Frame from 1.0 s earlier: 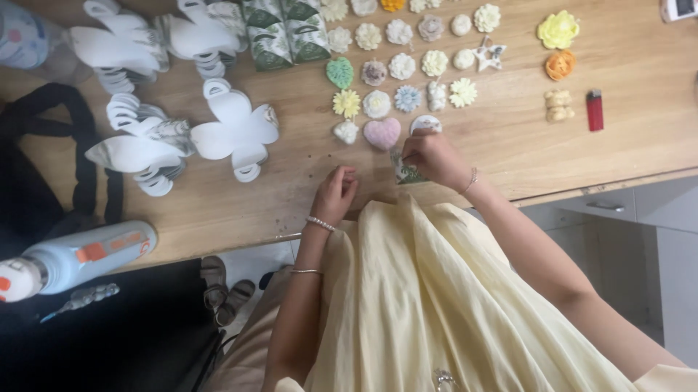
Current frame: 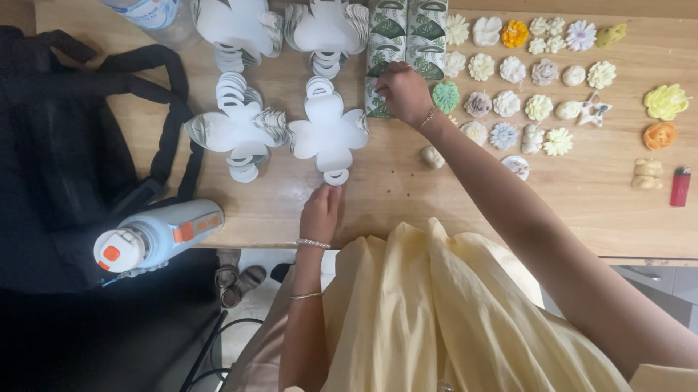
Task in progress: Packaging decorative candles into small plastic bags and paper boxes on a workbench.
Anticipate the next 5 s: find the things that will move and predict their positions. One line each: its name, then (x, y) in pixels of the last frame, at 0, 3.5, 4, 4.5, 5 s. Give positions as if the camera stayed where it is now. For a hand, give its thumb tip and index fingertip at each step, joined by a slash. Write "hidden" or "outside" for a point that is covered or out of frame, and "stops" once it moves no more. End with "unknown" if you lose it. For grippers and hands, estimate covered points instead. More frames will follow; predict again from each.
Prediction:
green leaf-patterned folded box: (378, 98) hidden (383, 117) stops
small printed plastic bag: hidden hidden outside (553, 200) (478, 191)
right hand: (384, 91)/(380, 89) outside outside (562, 208)/(568, 179) (499, 171)/(496, 160)

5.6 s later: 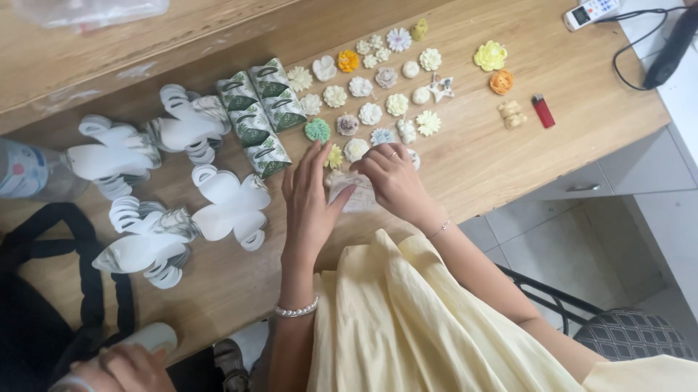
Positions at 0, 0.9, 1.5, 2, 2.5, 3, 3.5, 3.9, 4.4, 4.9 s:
small printed plastic bag: (353, 191) (378, 158) (422, 154) (443, 171) (450, 148) (451, 145) (449, 154) (441, 162) (387, 175) (365, 177)
cream daisy candle: (428, 122) (428, 122) (428, 122) (428, 122) (433, 129) (467, 129) (450, 148) (436, 156) (383, 175) (359, 190)
left hand: (352, 185)/(325, 144) (394, 178)/(387, 180) (469, 183)/(449, 172) (455, 197)/(434, 150) (462, 169)/(431, 127) (457, 172)/(434, 120) (450, 180)/(435, 123) (464, 182)/(429, 116) (370, 173)/(374, 163) (364, 187)/(358, 168)
right hand: (368, 173)/(358, 165) (396, 175)/(402, 157) (428, 175)/(418, 168) (452, 169)/(440, 167) (433, 143)/(439, 114) (475, 132)/(463, 118) (464, 143)/(453, 137) (445, 145)/(431, 146) (402, 168)/(398, 161) (435, 144)/(416, 149)

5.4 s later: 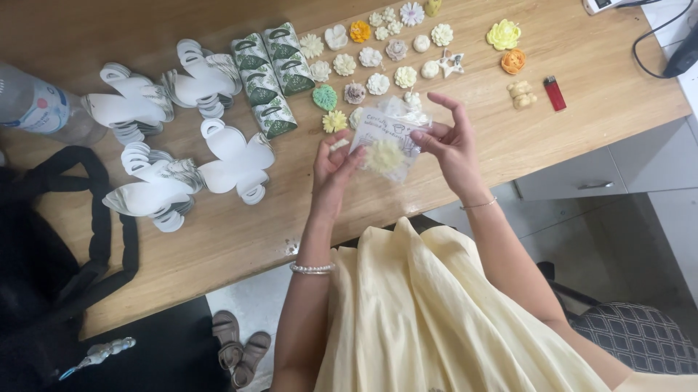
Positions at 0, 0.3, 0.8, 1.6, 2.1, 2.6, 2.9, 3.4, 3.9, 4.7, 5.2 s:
small printed plastic bag: (387, 142) (398, 138) (419, 125) (442, 119) (432, 124) (379, 138) (333, 165) (325, 185) (336, 190) (385, 169) (383, 149)
cream daisy candle: (385, 156) (405, 148) (421, 129) (445, 130) (433, 129) (377, 143) (330, 163) (325, 186) (337, 189) (384, 166) (383, 153)
petal-shaped paper box, white inside and green outside: (237, 162) (237, 162) (237, 162) (237, 162) (237, 162) (237, 162) (237, 162) (237, 162) (248, 157) (224, 131) (365, 161)
left hand: (364, 153)/(349, 130) (400, 147)/(369, 87) (404, 119)/(397, 109) (453, 130)/(416, 80) (444, 145)/(414, 108) (383, 157)/(361, 140) (337, 175)/(316, 162) (254, 179)/(240, 175) (209, 167)/(204, 163) (168, 150)/(163, 163) (333, 185)/(328, 189)
right hand: (417, 133)/(430, 98) (425, 132)/(429, 89) (448, 110)/(441, 97) (454, 93)/(450, 86) (436, 85)/(427, 83) (392, 106)/(390, 104) (331, 174)/(316, 152) (330, 183)/(329, 173) (343, 183)/(345, 178) (394, 165)/(392, 160) (395, 149)/(390, 140)

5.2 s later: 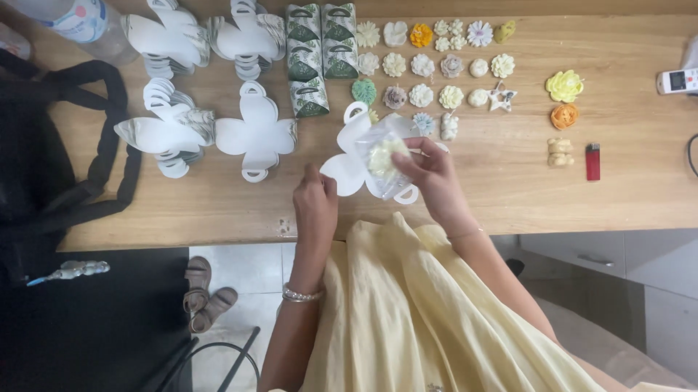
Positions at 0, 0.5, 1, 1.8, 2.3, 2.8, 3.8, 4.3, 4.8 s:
small printed plastic bag: (386, 156) (350, 185) (361, 189) (361, 193) (335, 162) hidden hidden hidden hidden
cream daisy candle: (385, 159) (352, 186) (361, 191) (361, 191) (334, 163) hidden hidden hidden hidden
petal-shaped paper box, white inside and green outside: (365, 161) (355, 192) (360, 191) (360, 193) (334, 159) (330, 158) (325, 155) (329, 153) (334, 154)
left hand: (326, 175)/(320, 178) (340, 216)/(315, 203) (346, 193)/(318, 173) (351, 191)/(337, 174) (331, 174)/(313, 161) (338, 181)/(325, 163) (313, 144)/(313, 138) (324, 158)/(323, 148) (329, 154)/(330, 145)
right hand: (397, 159)/(396, 149) (357, 178)/(358, 171) (368, 183)/(372, 175) (382, 207)/(393, 200) (341, 170)/(352, 173) (333, 166)/(338, 169) (331, 155)/(330, 152) (334, 156)/(331, 151) (341, 159)/(340, 151)

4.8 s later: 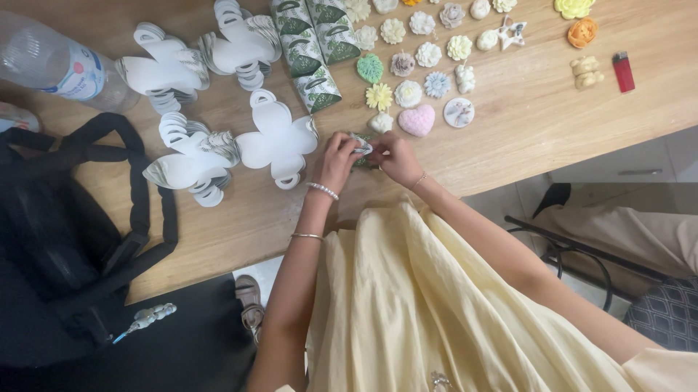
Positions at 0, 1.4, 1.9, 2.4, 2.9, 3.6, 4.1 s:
petal-shaped paper box, white inside and green outside: (364, 152) (376, 144) (370, 148) (366, 148) (371, 73) (352, 76) (343, 74)
left hand: (361, 155)/(359, 146) (371, 150)/(369, 140) (374, 153)/(366, 131) (349, 126)/(330, 92) (316, 83)/(318, 64) (315, 102)/(320, 71) (318, 98)/(309, 55)
right hand: (371, 155)/(368, 148) (379, 151)/(382, 145) (373, 152)/(370, 141) (366, 150)/(364, 141) (374, 71)/(370, 64) (354, 73)/(349, 69) (349, 65)/(338, 46)

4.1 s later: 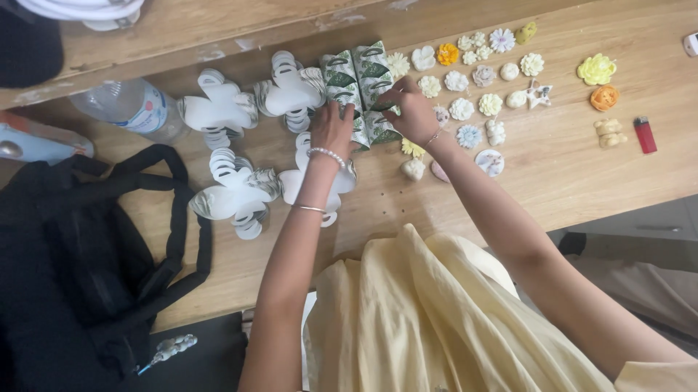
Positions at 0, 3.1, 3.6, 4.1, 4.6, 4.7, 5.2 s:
petal-shaped paper box, white inside and green outside: (381, 126) hidden hidden (393, 138) stops
small printed plastic bag: hidden hidden hidden outside (662, 163) (631, 182) (490, 215)
right hand: (386, 118)/(378, 102) outside outside unknown

